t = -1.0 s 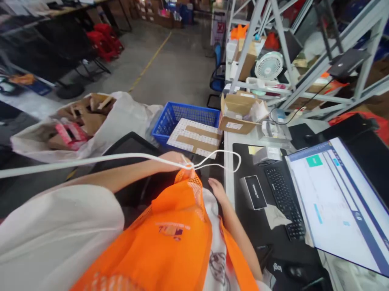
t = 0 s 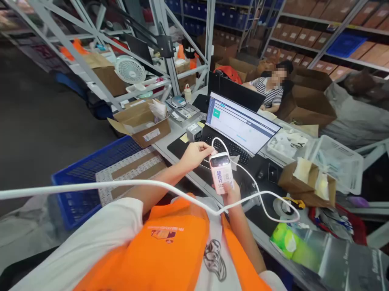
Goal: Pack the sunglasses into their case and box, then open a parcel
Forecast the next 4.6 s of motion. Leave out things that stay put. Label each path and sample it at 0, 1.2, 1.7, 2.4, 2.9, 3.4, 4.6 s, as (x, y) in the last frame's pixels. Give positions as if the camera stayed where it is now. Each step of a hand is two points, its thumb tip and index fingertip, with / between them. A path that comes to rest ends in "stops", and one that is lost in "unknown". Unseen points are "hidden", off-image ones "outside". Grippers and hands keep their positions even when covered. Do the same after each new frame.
white power bank: (222, 173) (242, 184) (242, 182) (216, 175) (231, 171) (241, 175) (284, 207)
left hand: (218, 149)/(212, 153) (242, 155)/(241, 161) (238, 162)/(241, 160) (205, 152)/(228, 161) (224, 154)/(245, 157) (243, 166)/(249, 164) (232, 187)/(232, 187)
right hand: (224, 182)/(220, 178) (246, 194)/(234, 188) (247, 193)/(237, 186) (231, 203)/(232, 192) (223, 225)/(216, 216) (239, 191)/(240, 175) (298, 227)/(267, 203)

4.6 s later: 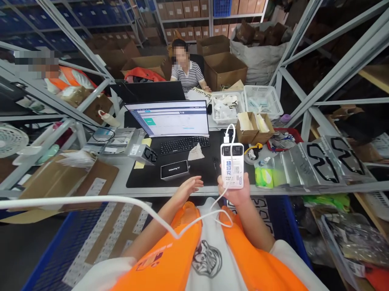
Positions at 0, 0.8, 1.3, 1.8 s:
white power bank: (232, 166) (212, 166) (214, 166) (199, 177)
left hand: (196, 179)/(200, 177) (180, 184)/(184, 183) (184, 181)/(188, 180) (174, 178)/(188, 182)
right hand: (247, 173)/(222, 172) (225, 169)/(202, 171) (227, 170)/(204, 173) (208, 194)/(199, 175)

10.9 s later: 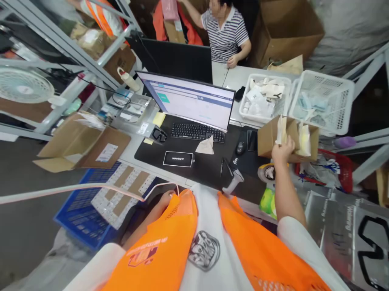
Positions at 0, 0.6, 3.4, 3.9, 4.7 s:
small open cardboard box with yellow sheets: (277, 139) (221, 159) (196, 173) stops
small white printed label: hidden hidden hidden (200, 178) (173, 186)
right hand: (277, 144)/(275, 142) (227, 179)/(227, 183) unknown

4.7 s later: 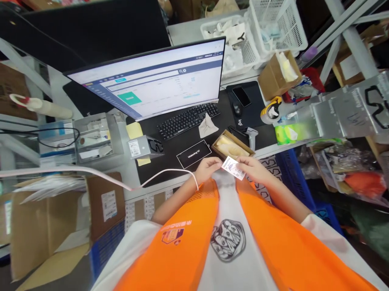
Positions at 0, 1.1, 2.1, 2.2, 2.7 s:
small white printed label: (233, 167) (224, 165) (217, 166) (215, 166) (221, 168)
left hand: (224, 164)/(223, 169) (219, 168)/(217, 172) (214, 169)/(214, 173) (213, 169)/(212, 173) (220, 170)/(216, 173)
right hand: (236, 166)/(237, 170) (226, 164)/(225, 159) (222, 167)/(220, 169) (221, 167)/(218, 167) (225, 168)/(218, 167)

